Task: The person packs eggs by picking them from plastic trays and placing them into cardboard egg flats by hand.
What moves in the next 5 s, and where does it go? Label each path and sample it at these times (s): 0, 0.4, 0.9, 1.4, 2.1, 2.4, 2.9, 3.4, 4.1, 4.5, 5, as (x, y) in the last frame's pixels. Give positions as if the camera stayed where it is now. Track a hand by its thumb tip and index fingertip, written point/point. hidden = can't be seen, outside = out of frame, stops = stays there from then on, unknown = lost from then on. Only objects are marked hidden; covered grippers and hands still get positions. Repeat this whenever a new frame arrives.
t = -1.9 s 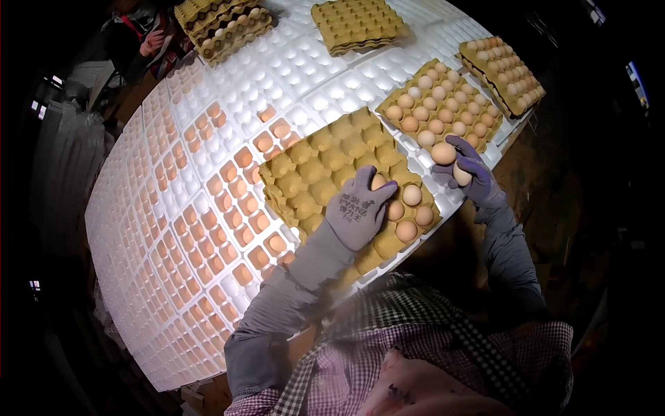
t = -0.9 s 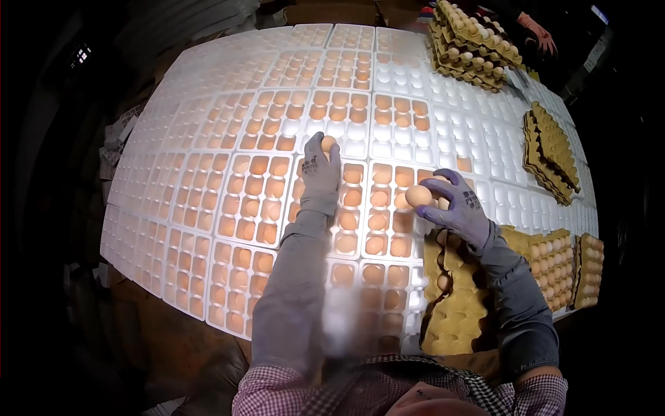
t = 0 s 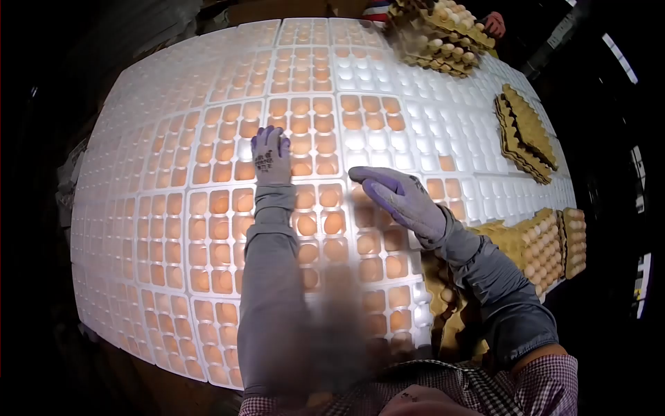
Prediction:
yolk-stained cardboard egg flat: (468, 286) (468, 286) (468, 286) (468, 286) (493, 296) (487, 296) outside (290, 379) (268, 350) (258, 336) outside
brown egg: hidden (513, 335) (536, 303) (514, 283) (526, 295) hidden hidden hidden hidden hidden hidden
pale cracked egg: (515, 310) (515, 310) (517, 311) (519, 313) (507, 316) (475, 321) outside (282, 377) hidden hidden hidden
left hand: (285, 141)/(278, 131) (391, 218)/(385, 192) (519, 328)/(531, 309) (518, 324)/(530, 310) (514, 331)/(508, 311) (442, 333)/(421, 322) outside outside outside outside outside
right hand: (366, 200)/(353, 179) (507, 343)/(510, 336) (536, 309)/(542, 301) (517, 289)/(521, 278) (527, 310)/(525, 298) (520, 327)/(523, 317) outside (301, 373)/(294, 367) (242, 298)/(245, 291) (259, 339)/(259, 337) outside

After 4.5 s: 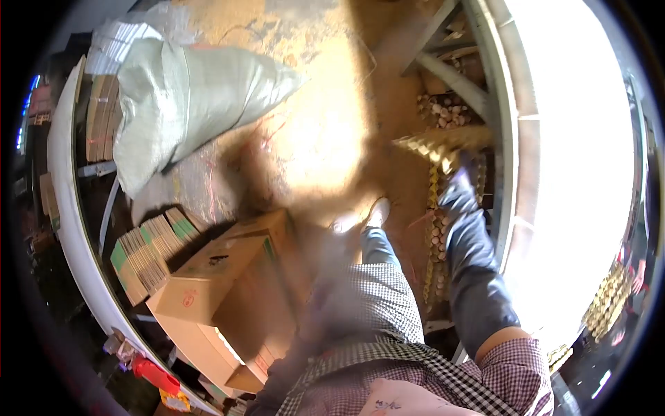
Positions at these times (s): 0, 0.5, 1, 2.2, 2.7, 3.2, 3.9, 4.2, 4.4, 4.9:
yolk-stained cardboard egg flat: (447, 144) (533, 286) outside (550, 402) (550, 402) (550, 402) hidden hidden hidden hidden
left hand: (326, 295)/(326, 280) (329, 285)/(380, 239) (524, 372)/(536, 355) (500, 382)/(510, 381) (492, 381)/(503, 377) (509, 373)/(519, 372) (554, 305)/(568, 289) (551, 291)/(566, 272) (532, 287)/(549, 266) (513, 367)/(525, 365)
right hand: (463, 152)/(457, 148) (511, 354)/(533, 311) outside (488, 399)/(500, 393) (504, 393)/(515, 386) (511, 379)/(524, 371) (558, 290)/(562, 274) (561, 277)/(567, 263) (540, 353)/(547, 342) (530, 383)/(536, 375)

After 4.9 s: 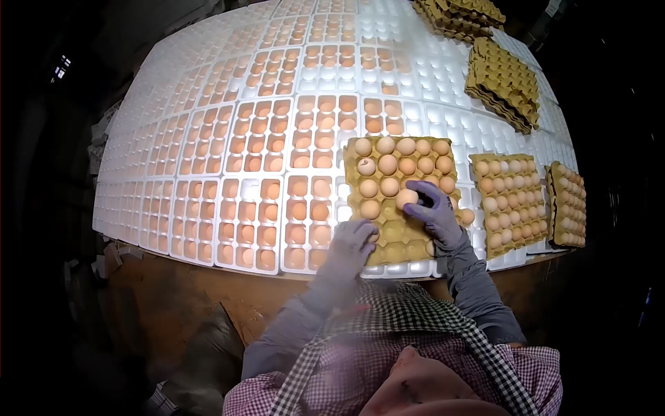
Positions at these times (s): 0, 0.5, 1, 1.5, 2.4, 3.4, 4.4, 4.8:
brown egg: (407, 199) (434, 169) hidden hidden hidden hidden hidden hidden
brown egg: (370, 209) (372, 208) (281, 185) (234, 184) hidden hidden hidden hidden
light brown egg: (368, 187) (368, 187) (306, 178) (238, 172) hidden hidden hidden hidden
brown egg: hidden hidden (410, 185) (312, 81) hidden hidden hidden hidden
brown egg: hidden hidden hidden hidden hidden (443, 138) (382, 60) hidden
light brown egg: (364, 147) (364, 147) (364, 147) (364, 147) (364, 147) (366, 139) (344, 65) hidden
left hand: (372, 243)/(373, 224) (369, 218)/(371, 194) (313, 194)/(293, 175) (245, 173)/(227, 162) (244, 84)/(237, 80) (367, 144)/(369, 126) (351, 66)/(346, 56) (331, 81)/(328, 72)
right hand: (415, 202)/(408, 189) (438, 180)/(426, 161) (415, 196)/(415, 173) (317, 90)/(321, 77) (382, 87)/(383, 86) (446, 144)/(438, 134) (377, 65)/(379, 58) (432, 94)/(431, 85)

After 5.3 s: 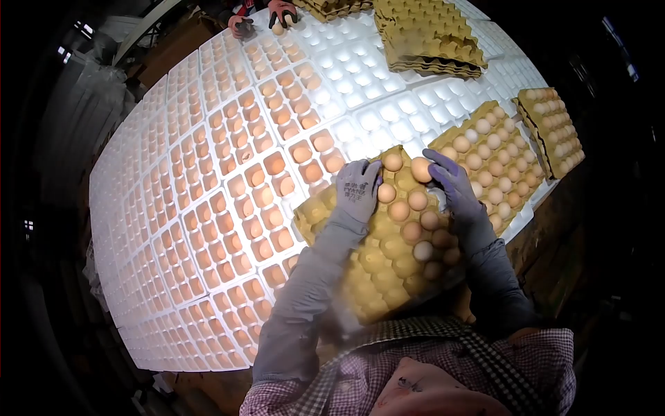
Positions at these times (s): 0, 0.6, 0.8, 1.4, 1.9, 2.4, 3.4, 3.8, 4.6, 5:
brown egg: (422, 168) (443, 169) (423, 179) hidden hidden hidden hidden hidden hidden hidden
light brown egg: (393, 161) (387, 178) (385, 185) (342, 140) hidden hidden hidden hidden hidden hidden
white egg: (423, 251) (423, 251) (423, 251) (423, 251) (423, 251) (423, 251) (423, 248) (409, 236) hidden hidden
brown egg: hidden hidden hidden hidden hidden hidden (451, 256) (429, 156) hidden hidden
brown egg: hidden (432, 269) (432, 269) (432, 269) (432, 269) (432, 269) (432, 269) (432, 269) (432, 269) (441, 248)
left hand: (380, 177)/(380, 161) (390, 193)/(384, 175) (399, 205)/(397, 187) (362, 156)/(353, 140) (342, 98)/(335, 90) (421, 235)/(421, 218) (437, 277)/(435, 264) (420, 241)/(420, 225) (391, 106)/(388, 98) (330, 177)/(323, 158)
right hand: (435, 168)/(424, 158) (444, 181)/(430, 160) (425, 208)/(419, 186) (354, 113)/(354, 103) (418, 126)/(413, 110) (432, 229)/(429, 209) (454, 258)/(450, 247) (434, 171)/(434, 149) (447, 206)/(442, 194) (448, 256)/(444, 240)

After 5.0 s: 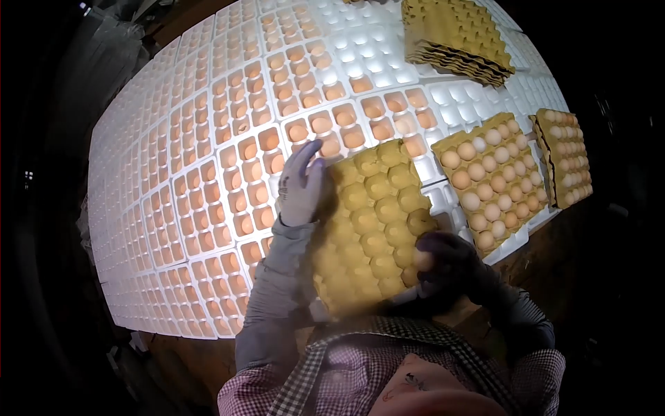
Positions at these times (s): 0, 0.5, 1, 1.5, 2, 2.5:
cardboard egg flat: (372, 229) (361, 232) (371, 232) (499, 35) (489, 37) (489, 37)
cardboard flat full of eggs: (492, 182) (492, 182) (492, 182) (492, 182) (502, 182) (490, 201)
left hand: (318, 163)/(315, 142) (239, 136)/(234, 127) (234, 121)/(235, 122) (274, 250)/(265, 238) (496, 248)/(484, 224) (482, 252)/(467, 235)
right hand: (428, 269)/(427, 250) (427, 206)/(427, 186) (410, 293)/(393, 278) (524, 118)/(533, 77) (538, 174)/(536, 152) (532, 192)/(530, 172)

